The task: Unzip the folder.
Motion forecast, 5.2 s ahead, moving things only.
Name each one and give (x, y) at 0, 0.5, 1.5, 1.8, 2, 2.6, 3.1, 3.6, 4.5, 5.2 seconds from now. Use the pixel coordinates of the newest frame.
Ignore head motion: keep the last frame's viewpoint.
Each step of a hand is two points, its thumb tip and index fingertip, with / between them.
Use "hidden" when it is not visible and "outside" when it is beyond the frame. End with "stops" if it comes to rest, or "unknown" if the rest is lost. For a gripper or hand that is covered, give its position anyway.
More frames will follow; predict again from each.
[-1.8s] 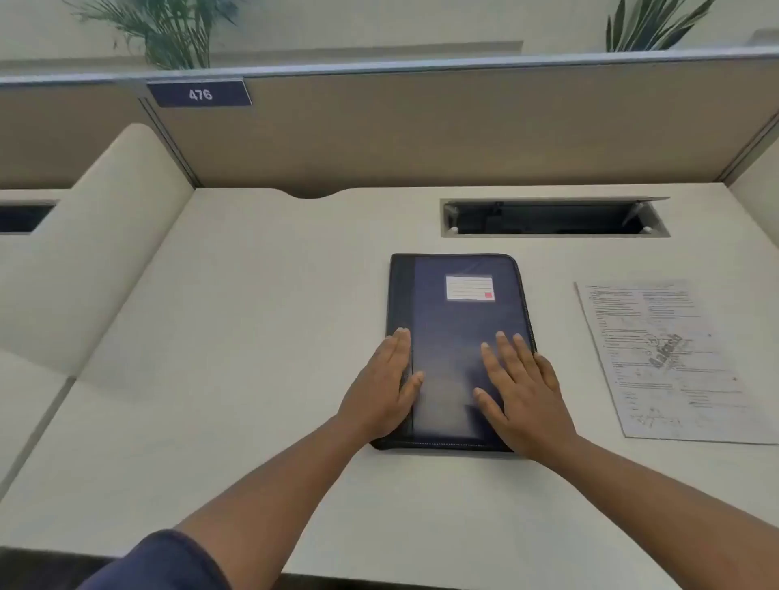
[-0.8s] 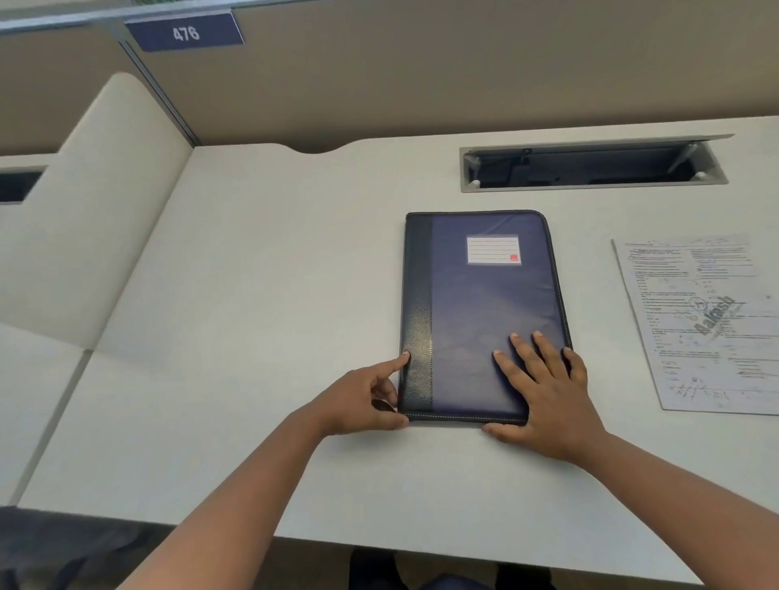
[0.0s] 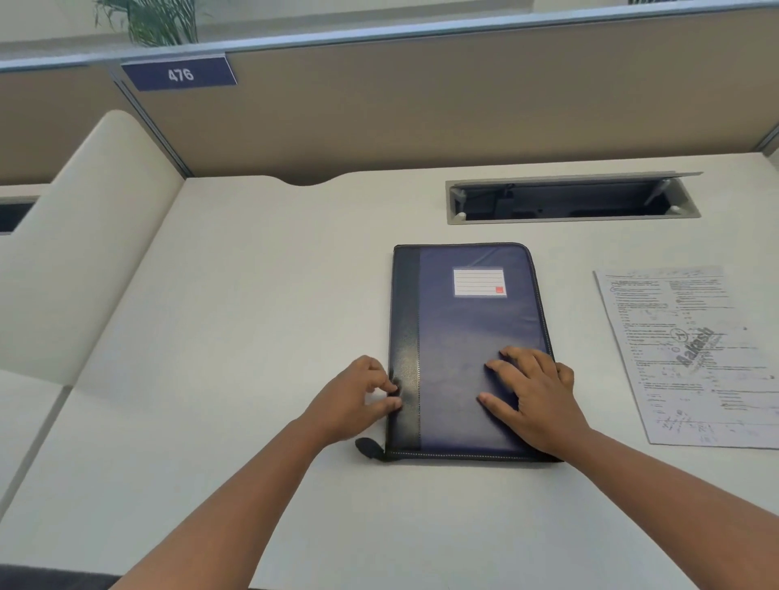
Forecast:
navy zippered folder: (469, 349) (473, 349) (468, 340) (467, 339) (467, 336) stops
left hand: (400, 401)/(395, 394) (415, 313)/(409, 295) (416, 239)/(409, 235) (449, 239)/(442, 239) (436, 240)/(433, 244) (426, 249)/(424, 246) stops
right hand: (487, 392)/(491, 365) (476, 316)/(483, 290) (470, 317)/(480, 299) (469, 318)/(478, 301) (474, 285)/(476, 280) (449, 236)/(459, 243) (439, 242)/(447, 239) (448, 239)/(444, 245) (439, 249)/(445, 249) (482, 235)/(477, 237)

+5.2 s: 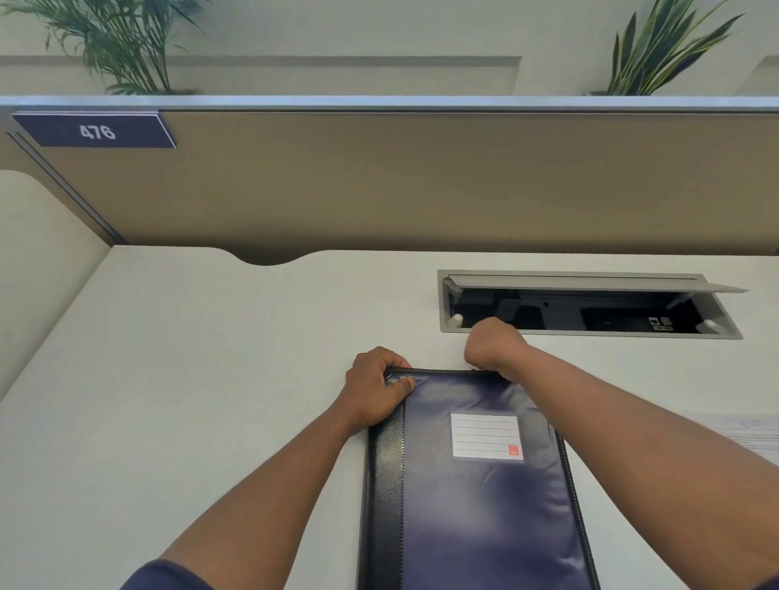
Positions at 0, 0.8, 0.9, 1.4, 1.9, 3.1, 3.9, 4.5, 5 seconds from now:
navy zippered folder: (471, 496) (473, 504) (472, 502) (477, 509) (492, 527) (493, 565) (497, 586) (487, 571) (487, 571)
left hand: (414, 382)/(410, 376) (477, 373)/(461, 379) (509, 379)/(493, 383) (519, 371)/(515, 373) (540, 396)/(535, 375) (606, 579)/(610, 576) outside outside outside
right hand: (486, 355)/(479, 356) (557, 399)/(548, 400) (557, 396)/(549, 398) (583, 464)/(573, 469) outside outside outside outside outside

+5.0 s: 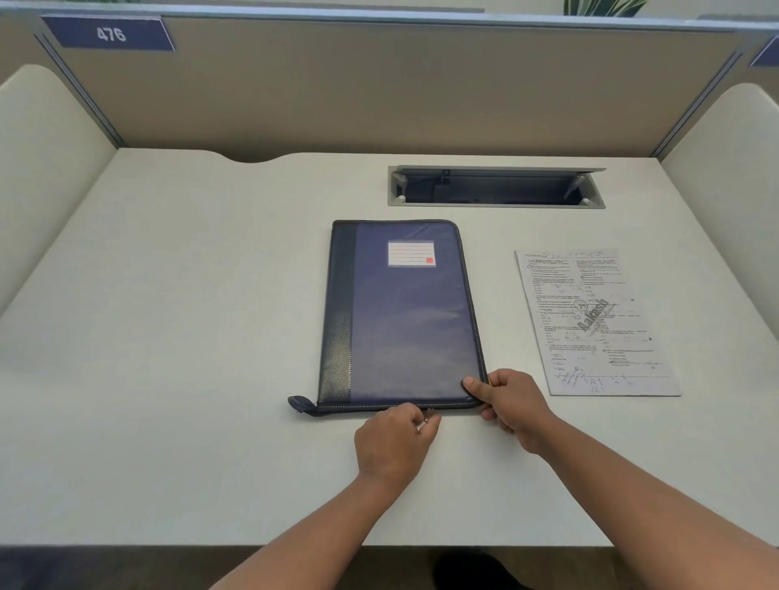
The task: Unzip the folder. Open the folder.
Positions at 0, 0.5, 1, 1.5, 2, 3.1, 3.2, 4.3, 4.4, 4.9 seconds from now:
navy zippered folder: (400, 309) (399, 309) (398, 310) (399, 310) (399, 306) (396, 299) (381, 303) (339, 322) (343, 325) (351, 336)
left hand: (434, 409)/(417, 417) (430, 416)/(420, 427) (434, 408)/(425, 421) (416, 413)/(410, 432) (308, 421)/(307, 439) (329, 347)/(325, 371) (338, 319)/(327, 352) (193, 318)/(193, 293) (221, 321)/(185, 303) (259, 346)/(222, 323)
right hand: (465, 381)/(486, 394) (465, 380)/(486, 393) (464, 380)/(486, 392) (460, 375)/(487, 386) (461, 370)/(487, 380) (457, 335)/(479, 355) (431, 328)/(451, 348) (436, 385)/(459, 352) (441, 389)/(463, 357) (450, 398)/(472, 372)

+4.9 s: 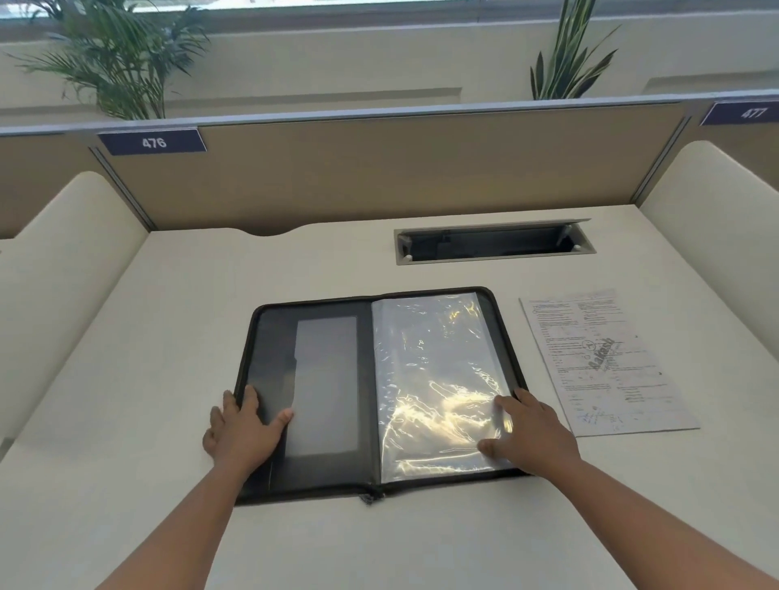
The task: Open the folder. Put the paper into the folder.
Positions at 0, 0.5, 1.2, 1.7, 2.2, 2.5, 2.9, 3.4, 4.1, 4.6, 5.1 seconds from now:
printed paper sheets: (602, 358) (602, 358) (602, 358) (608, 358) (608, 332) (616, 307) (627, 311) (625, 333) (425, 277) (454, 256) (452, 222)
left hand: (289, 408)/(252, 388) (393, 382)/(387, 357) (561, 374)/(554, 372) (576, 359)/(575, 357) (562, 323)/(577, 321) (551, 297)/(566, 291) (558, 301)/(574, 293) (563, 316)/(573, 311) (382, 283)/(392, 275) (373, 294)/(377, 293) (404, 315)/(406, 311)
right hand: (478, 447)/(495, 419) (504, 423)/(517, 387) (603, 406)/(607, 383) (604, 407)/(608, 384) (621, 365)/(673, 346) (658, 334)/(659, 316) (656, 345)/(659, 328) (646, 366)/(647, 348) (475, 295)/(461, 291) (491, 274)/(484, 271) (480, 248)/(474, 243)

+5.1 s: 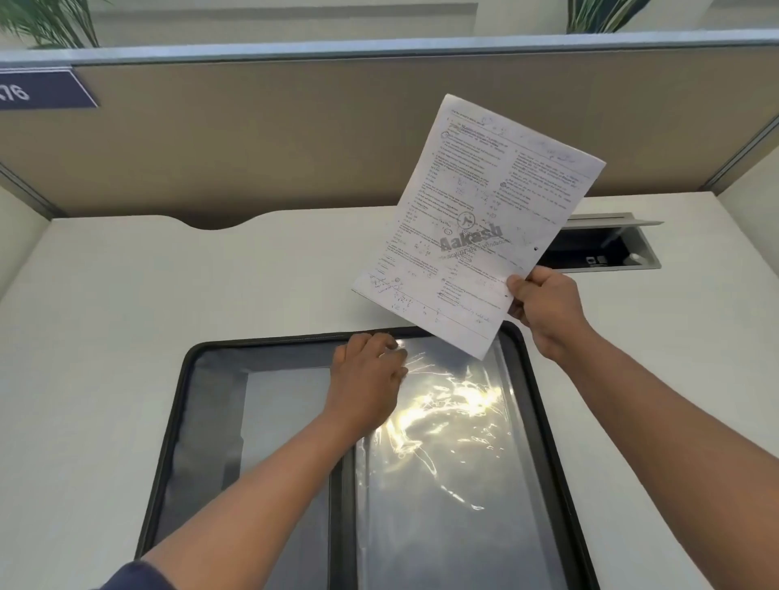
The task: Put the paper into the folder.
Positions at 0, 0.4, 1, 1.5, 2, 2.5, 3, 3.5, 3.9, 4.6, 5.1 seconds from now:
printed paper sheets: (472, 231) (439, 211) (437, 254) (442, 262) (448, 267) (451, 270) (459, 278) stops
left hand: (398, 369)/(401, 362) (389, 370)/(396, 370) (399, 371)/(395, 345) (361, 313)/(356, 295) (375, 320)/(378, 299) (407, 382)/(357, 307) (401, 359)/(370, 302) (386, 359)/(376, 300) (405, 385)/(372, 303) (391, 350)/(379, 314) (373, 328)/(382, 326)
right hand: (512, 278)/(504, 270) (478, 262)/(470, 254) (480, 287)/(469, 277) (487, 293)/(477, 286) (495, 292)/(485, 285) (497, 300)/(488, 293) (504, 308)/(495, 301) (506, 308)/(497, 302) (506, 306)/(497, 300) (509, 312)/(500, 304) (508, 312)/(499, 304)

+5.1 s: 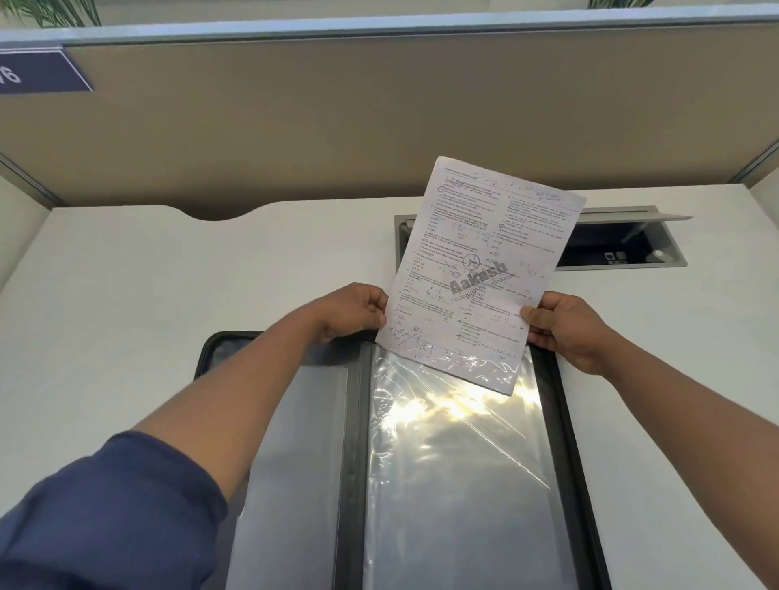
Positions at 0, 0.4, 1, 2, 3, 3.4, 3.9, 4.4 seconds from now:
printed paper sheets: (476, 275) (476, 277) (476, 278) (471, 273) (473, 269) (470, 269) (473, 277) (453, 319)
left hand: (379, 327)/(388, 324) (390, 331)/(401, 323) (393, 336)/(402, 330) (389, 366)/(399, 340) (394, 362)/(399, 322) (392, 355)/(411, 342) (389, 366)/(387, 295) (390, 362)/(378, 283)
right hand: (522, 312)/(512, 303) (518, 312)/(509, 304) (520, 310)/(511, 302) (517, 302)/(507, 293) (523, 302)/(511, 290) (518, 302)/(506, 290) (522, 303)/(511, 294) (509, 336)/(496, 330)

